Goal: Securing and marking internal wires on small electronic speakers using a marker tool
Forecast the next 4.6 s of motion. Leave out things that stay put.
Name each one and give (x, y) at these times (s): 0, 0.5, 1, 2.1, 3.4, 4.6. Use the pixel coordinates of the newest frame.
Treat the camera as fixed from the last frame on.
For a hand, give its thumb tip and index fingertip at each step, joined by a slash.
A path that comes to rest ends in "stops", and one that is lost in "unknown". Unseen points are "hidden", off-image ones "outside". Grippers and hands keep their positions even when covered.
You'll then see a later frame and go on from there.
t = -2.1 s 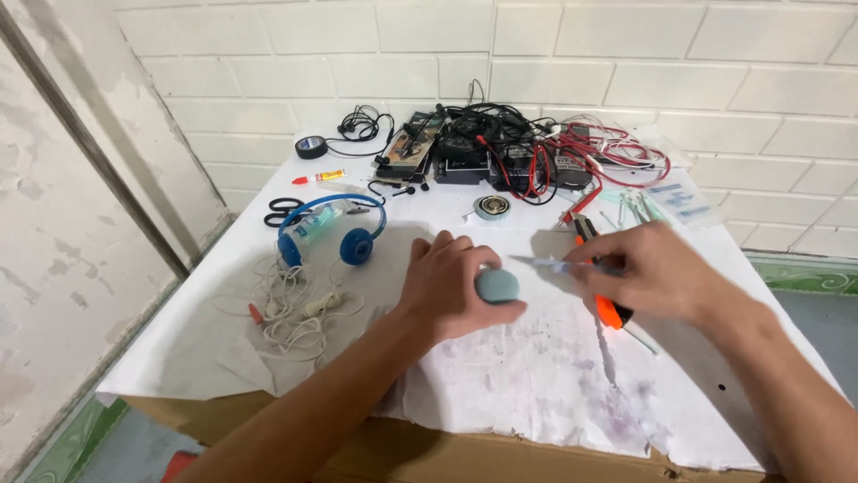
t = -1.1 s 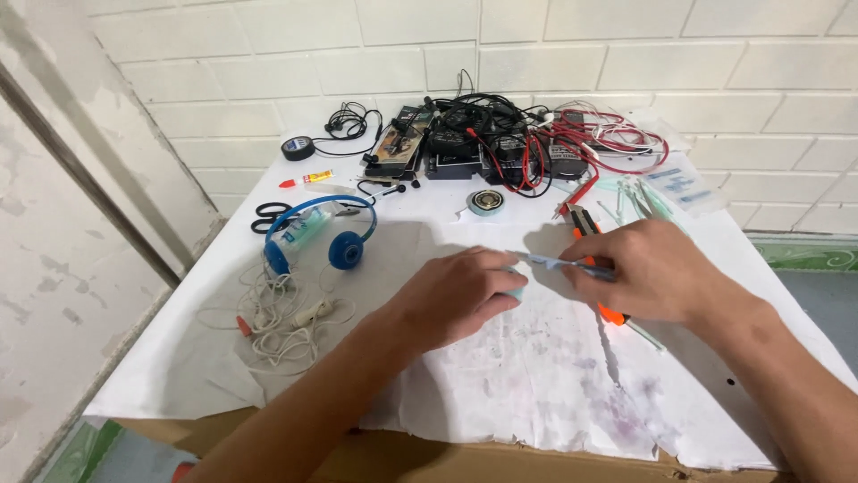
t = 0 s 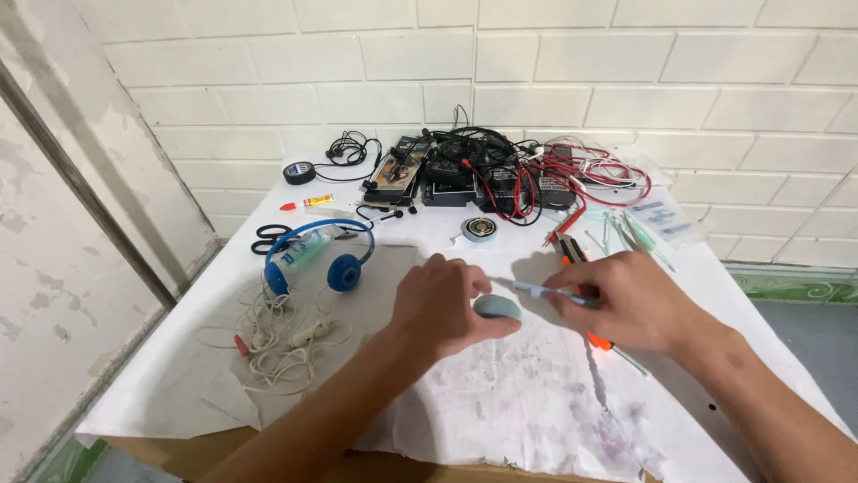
round light-blue speaker: (497, 309) (491, 305) (472, 373) (436, 360) (419, 230) (419, 230)
light-blue pen-shaped tool: (547, 291) (560, 267) (554, 293) (507, 373) (578, 237) (672, 278)
blue headphones: (319, 254) (319, 254) (319, 254) (319, 254) (309, 254) (435, 281)
left hand: (509, 325)/(483, 297) (491, 327)/(482, 292) (480, 441)/(482, 374) (459, 398)/(441, 353) (289, 281)/(259, 283) (380, 252)/(391, 242)
right hand: (559, 305)/(557, 300) (569, 278)/(564, 263) (577, 308)/(564, 297) (526, 383)/(508, 374) (600, 252)/(601, 247) (695, 309)/(694, 285)

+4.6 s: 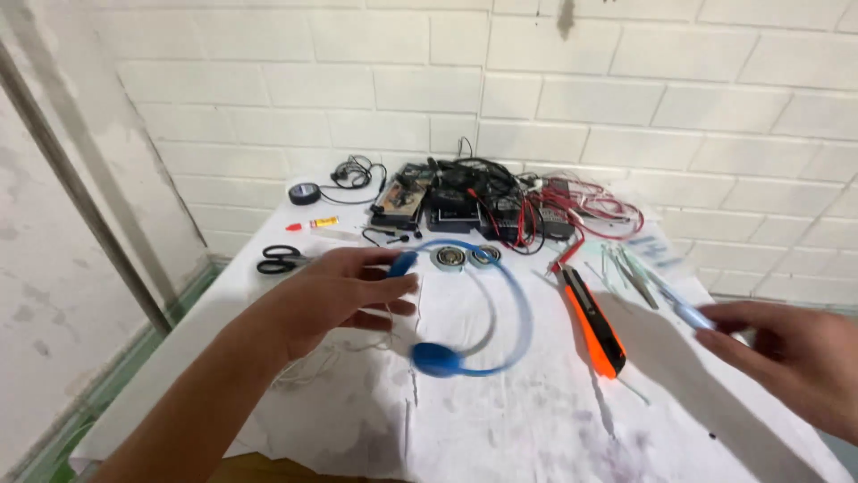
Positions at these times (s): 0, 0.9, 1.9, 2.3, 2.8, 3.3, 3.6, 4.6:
light-blue pen-shaped tool: (690, 315) (725, 396) (581, 268) (569, 266) (688, 275) (533, 290) (535, 308) (545, 309)
blue headphones: (463, 311) (475, 369) (495, 312) (504, 297) (505, 294) (507, 285) (514, 300) (526, 302)
left hand: (413, 282)/(420, 271) (418, 343)/(437, 319) (469, 295)/(481, 249) (478, 354)/(457, 309) (483, 354)/(454, 312) (488, 353)/(475, 288) (499, 361)/(483, 314) (505, 363)/(490, 309)
right hand: (714, 346)/(712, 323) (742, 418)/(709, 410) (563, 315)/(566, 305) (569, 302)/(559, 291) (710, 259)/(660, 252) (516, 301)/(512, 299) (517, 309)/(515, 308) (522, 310)/(520, 303)

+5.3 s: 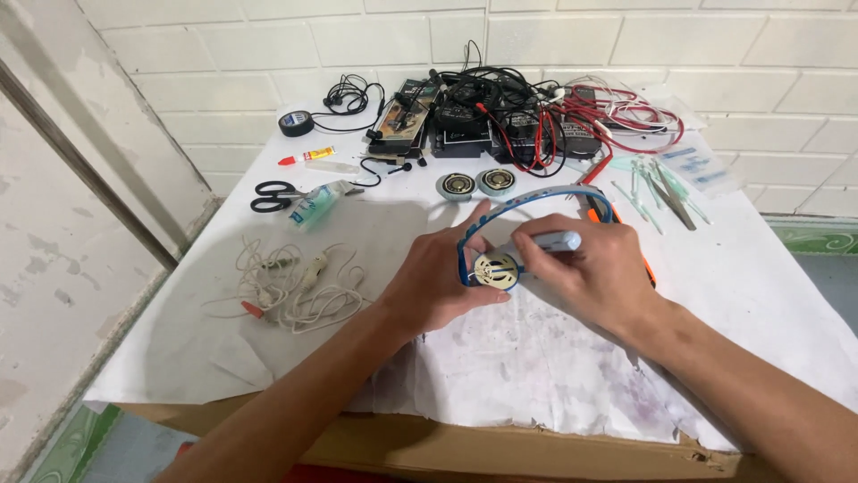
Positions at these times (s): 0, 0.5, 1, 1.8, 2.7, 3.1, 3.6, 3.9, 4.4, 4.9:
light-blue pen-shaped tool: (543, 243) (532, 251) (542, 271) (561, 250) (559, 260) (553, 258) (548, 267) (548, 274) (557, 267) (558, 255)
left hand: (506, 297)/(488, 213) (511, 297)/(494, 214) (507, 295)/(492, 220) (504, 297)/(493, 219) (501, 294)/(491, 215) (503, 293)/(491, 213) (497, 288)/(483, 229) (501, 292)/(487, 216) (501, 292)/(483, 235) (506, 292)/(483, 244)
right hand: (521, 238)/(517, 236) (513, 246)/(509, 244) (507, 261)/(524, 259) (524, 257)/(534, 254) (524, 261)/(535, 265) (518, 256)/(526, 256) (508, 264)/(512, 269) (506, 269)/(511, 273) (519, 257)/(528, 267) (519, 262)/(529, 252)

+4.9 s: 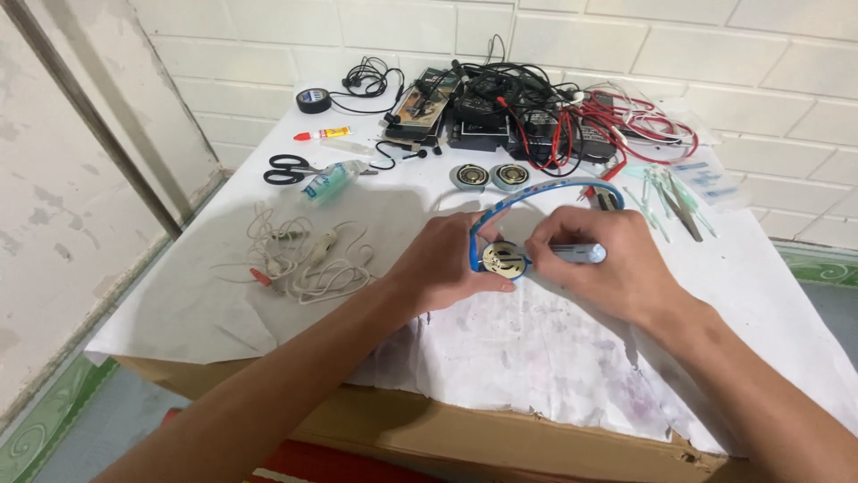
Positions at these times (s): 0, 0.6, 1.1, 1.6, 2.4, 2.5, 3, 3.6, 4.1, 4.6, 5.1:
light-blue pen-shaped tool: (568, 252) (545, 230) (565, 223) (553, 229) (556, 224) (558, 218) (542, 233) (563, 224) (577, 214) (568, 218) (547, 238)
left hand: (512, 285)/(493, 237) (514, 286)/(496, 235) (516, 290)/(500, 214) (519, 292)/(514, 210) stops
right hand: (530, 256)/(540, 247) (523, 239)/(527, 231) (548, 222)/(549, 223) (536, 230)/(532, 229) (532, 229)/(531, 224) (541, 222)/(540, 223) (521, 235)/(520, 227) (540, 229)/(539, 228) (559, 210)/(558, 217) (547, 216)/(550, 226) (529, 245)/(526, 238)

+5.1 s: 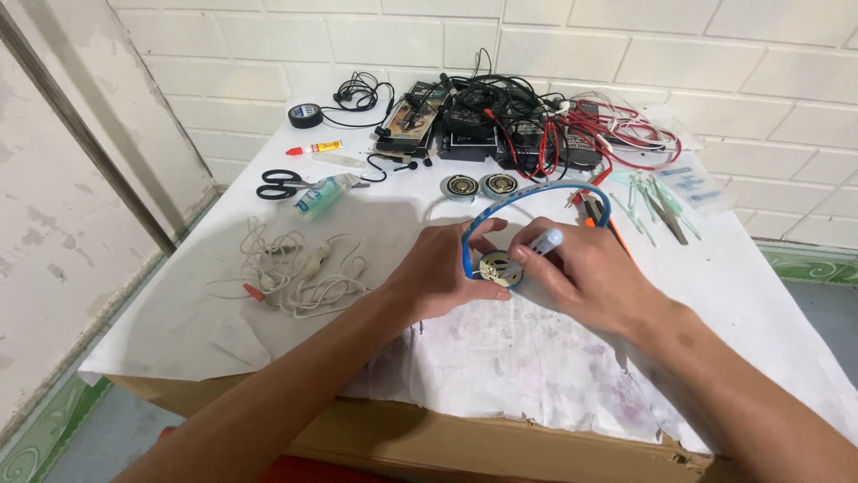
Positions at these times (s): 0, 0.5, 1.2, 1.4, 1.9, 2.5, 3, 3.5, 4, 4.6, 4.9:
light-blue pen-shaped tool: (538, 247) (545, 246) (583, 240) (560, 268) (586, 221) (552, 239) (555, 236) (544, 243) (564, 230) (547, 243) (539, 256)
right hand: (520, 254)/(517, 247) (531, 253)/(526, 246) (563, 246)/(569, 252) (551, 280)/(559, 286) (570, 214)/(562, 233) (536, 236)/(535, 252) (538, 234)/(540, 248) (530, 245)/(535, 246) (545, 233)/(541, 233) (534, 248)/(531, 246) (520, 262)/(517, 252)

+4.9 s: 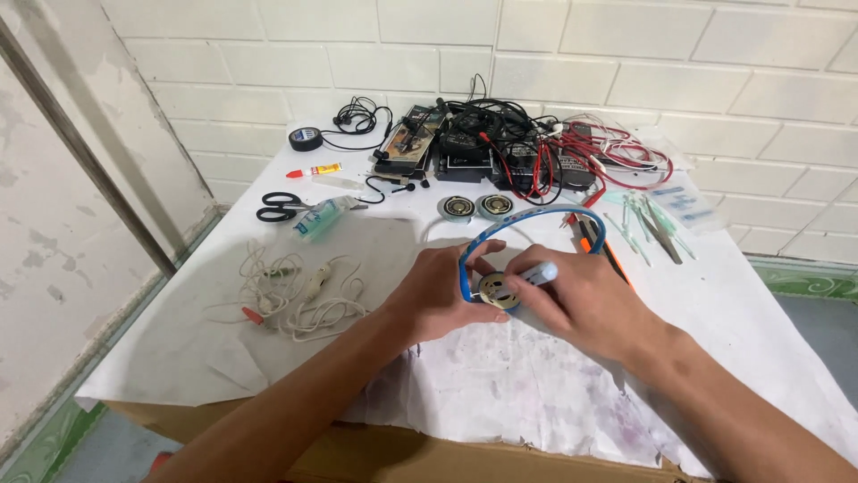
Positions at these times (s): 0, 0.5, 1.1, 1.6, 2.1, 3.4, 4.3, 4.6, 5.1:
light-blue pen-shaped tool: (532, 276) (536, 262) (534, 264) (545, 251) (555, 250) (547, 254) (528, 255) (541, 247) (549, 241)
right hand: (514, 282)/(511, 272) (520, 267)/(518, 257) (514, 267)/(510, 256) (529, 255)/(529, 247) (532, 254)/(539, 249) (526, 252)/(530, 250) (507, 263)/(509, 256) (522, 252)/(519, 254) (534, 246)/(529, 242)

